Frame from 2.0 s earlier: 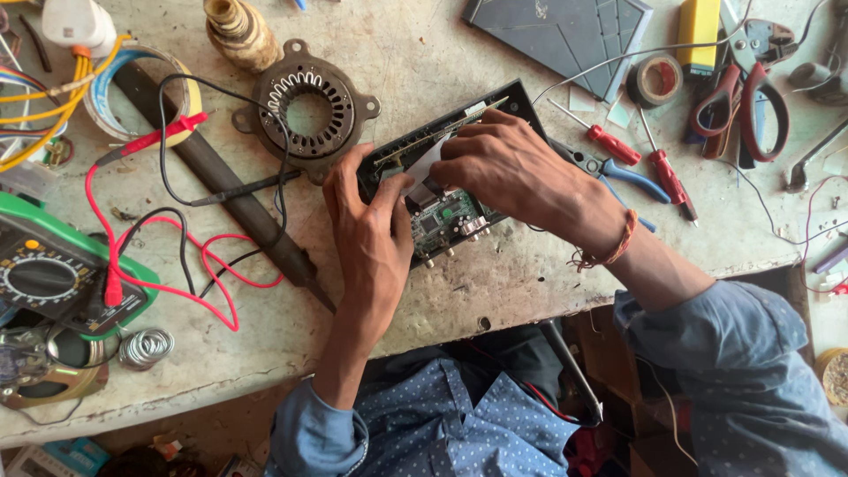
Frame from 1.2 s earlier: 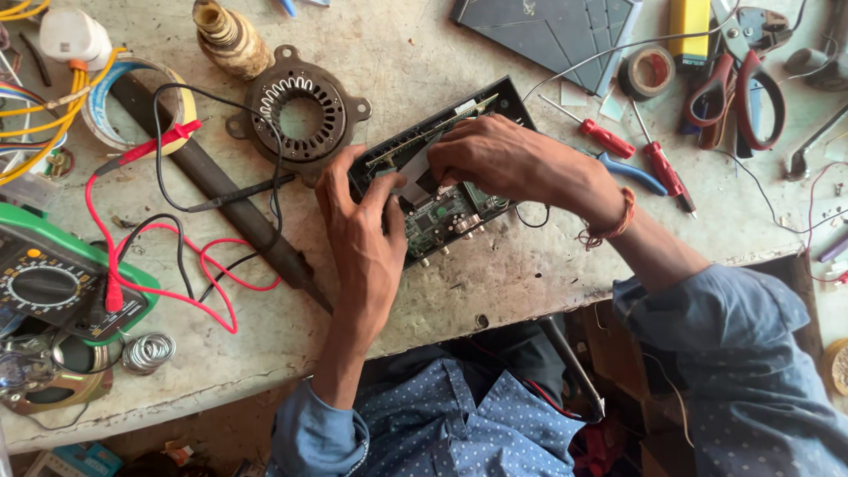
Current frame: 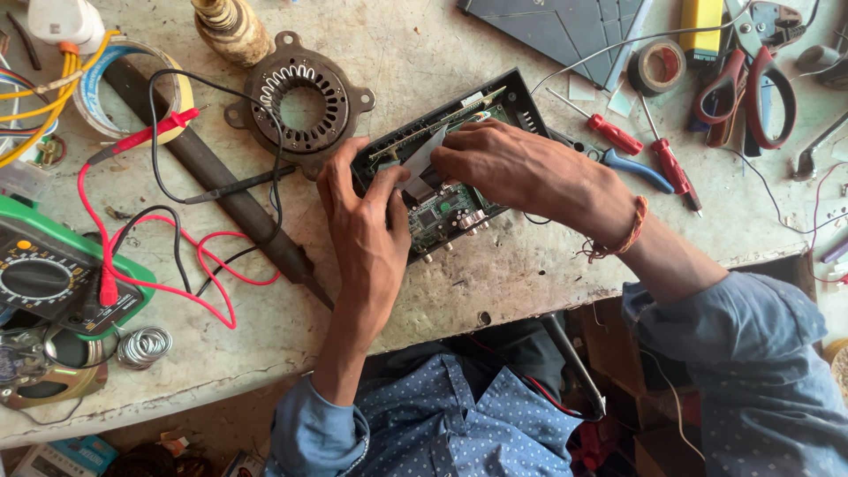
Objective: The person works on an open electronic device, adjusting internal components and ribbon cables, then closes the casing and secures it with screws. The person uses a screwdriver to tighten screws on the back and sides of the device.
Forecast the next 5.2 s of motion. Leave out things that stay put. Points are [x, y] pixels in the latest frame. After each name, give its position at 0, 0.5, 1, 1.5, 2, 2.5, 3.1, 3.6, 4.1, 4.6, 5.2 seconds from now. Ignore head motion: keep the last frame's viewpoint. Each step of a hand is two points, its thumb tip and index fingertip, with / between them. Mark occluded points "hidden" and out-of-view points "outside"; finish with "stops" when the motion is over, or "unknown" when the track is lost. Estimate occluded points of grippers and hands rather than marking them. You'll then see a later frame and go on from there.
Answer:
right hand: [456, 176]/[437, 166] [461, 175]/[440, 160] [463, 176]/[440, 167] [465, 176]/[445, 167] [464, 178]/[440, 165] [453, 173]/[423, 160] [467, 171]/[430, 172] [478, 183]/[442, 167] [480, 183]/[443, 172] [464, 190]/[439, 176] [457, 189]/[448, 180]

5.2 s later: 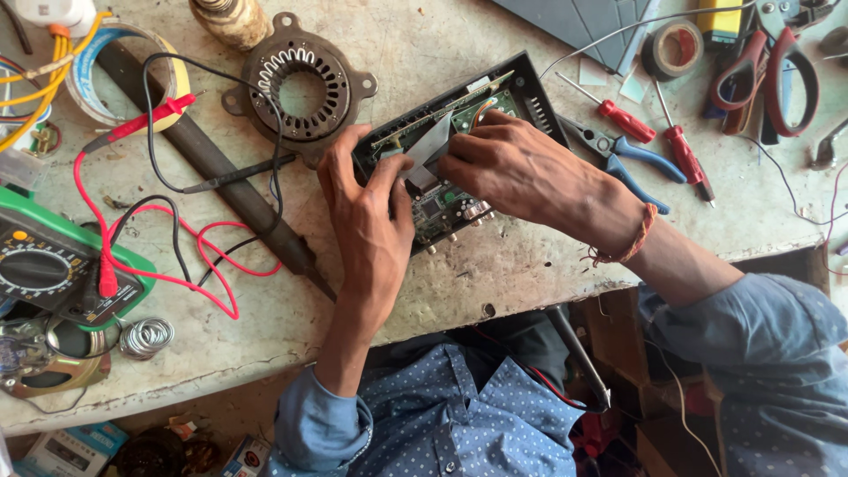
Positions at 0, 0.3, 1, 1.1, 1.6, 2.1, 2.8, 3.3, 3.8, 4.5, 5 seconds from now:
multicolored wire bundle with white connector: [482, 110] [481, 113] [484, 102] [484, 101] [483, 106] [484, 112] [488, 115] [481, 119] [488, 135] hidden hidden
right hand: [461, 178]/[453, 169] [454, 177]/[445, 169] [461, 164]/[445, 146] [462, 164]/[446, 147] [463, 167]/[443, 156] [478, 186]/[446, 166] [477, 179]/[460, 166] [471, 163]/[463, 150] [486, 147]/[483, 157] [464, 174]/[459, 159] [463, 176]/[455, 160]

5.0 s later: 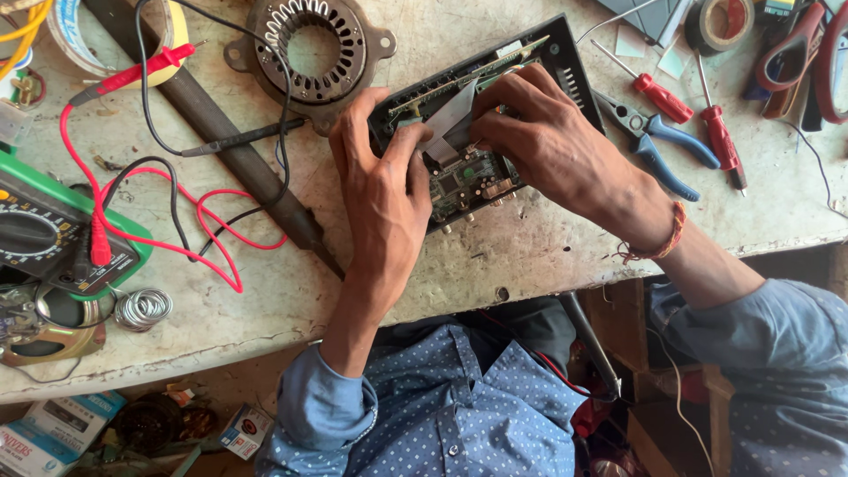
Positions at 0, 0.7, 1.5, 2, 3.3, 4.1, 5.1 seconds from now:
dark plastic casing lid: [640, 11] [640, 11] [640, 11] [640, 11] [640, 11] [640, 11] outside
left hand: [415, 160]/[423, 135] [415, 162]/[425, 136] [415, 161]/[424, 132] [419, 158]/[424, 131] [416, 159]/[424, 133] [413, 154]/[421, 131] [425, 126]/[430, 103]
right hand: [480, 151]/[472, 134] [503, 150]/[480, 140] [479, 148]/[475, 130] [485, 149]/[481, 129] [481, 146]/[480, 130] [472, 145]/[474, 131] unknown

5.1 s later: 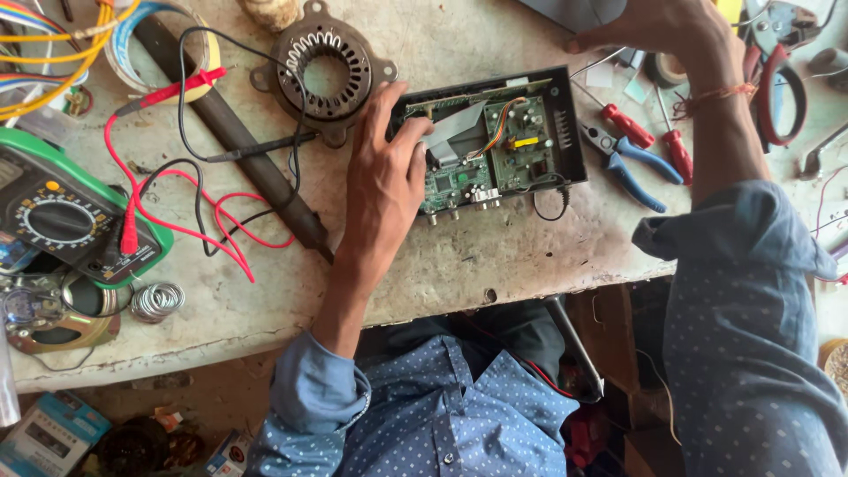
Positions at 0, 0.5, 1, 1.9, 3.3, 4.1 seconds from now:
black set-top box base with circuit boards: [486, 142] [486, 136] [489, 144] [476, 151] [495, 140] [465, 75]
dark plastic casing lid: [592, 9] outside [493, 37] [474, 142] [494, 133] hidden
left hand: [421, 147]/[426, 126] [413, 141]/[418, 117] [404, 162]/[370, 95] [423, 230]/[418, 110] [495, 215]/[478, 80] [444, 108]/[412, 56]

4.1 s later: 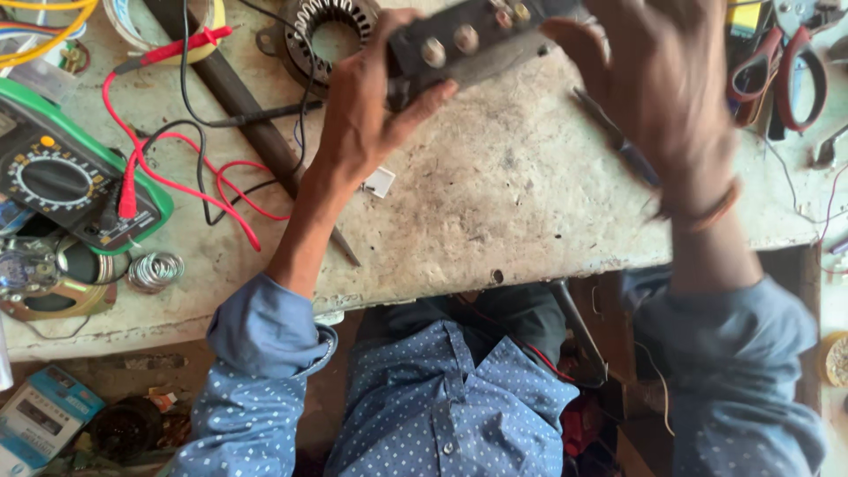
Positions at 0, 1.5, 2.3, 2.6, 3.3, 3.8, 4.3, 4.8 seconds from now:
black set-top box base with circuit boards: [480, 46] [501, 64] [501, 60] [503, 64] [500, 65] [497, 61] stops
small red-handled screwdriver: [634, 99] [634, 99] [634, 99] [632, 100] [554, 153] [475, 160] hidden hidden
left hand: [454, 84]/[422, 29] [448, 83]/[428, 76] [452, 80]/[434, 73] [454, 81]/[424, 61] [446, 85]/[429, 71] [439, 83]/[427, 71] [434, 81]/[418, 74] [428, 79]/[413, 72]
right hand: [562, 48]/[572, 2] [488, 167]/[486, 153] [481, 146]/[481, 130] [637, 111]/[664, 94] [575, 181]/[575, 154] [490, 223]/[478, 175] [468, 215]/[470, 175] [448, 192]/[462, 188]

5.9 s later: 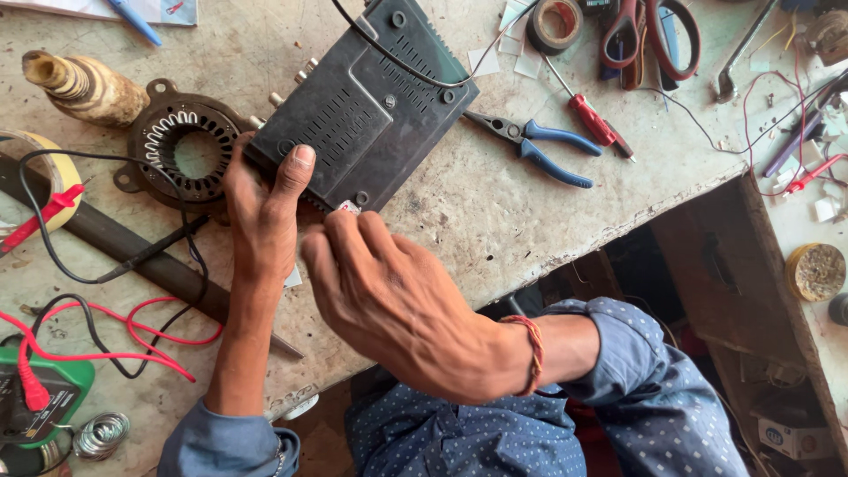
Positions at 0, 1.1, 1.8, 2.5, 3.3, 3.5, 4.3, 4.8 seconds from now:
left hand: [304, 150]/[293, 142] [302, 147]/[290, 141] [294, 152]/[284, 147] [288, 150]/[278, 144] [295, 152]/[281, 145] [293, 149]/[281, 145] [313, 149]/[294, 140] [327, 149]/[307, 133]
right hand: [343, 261]/[361, 246] [351, 254]/[373, 238] [331, 258]/[369, 254] [333, 278]/[340, 255] [342, 257]/[369, 255] [352, 273]/[350, 239] [372, 269]/[378, 233] [379, 252]/[396, 243]

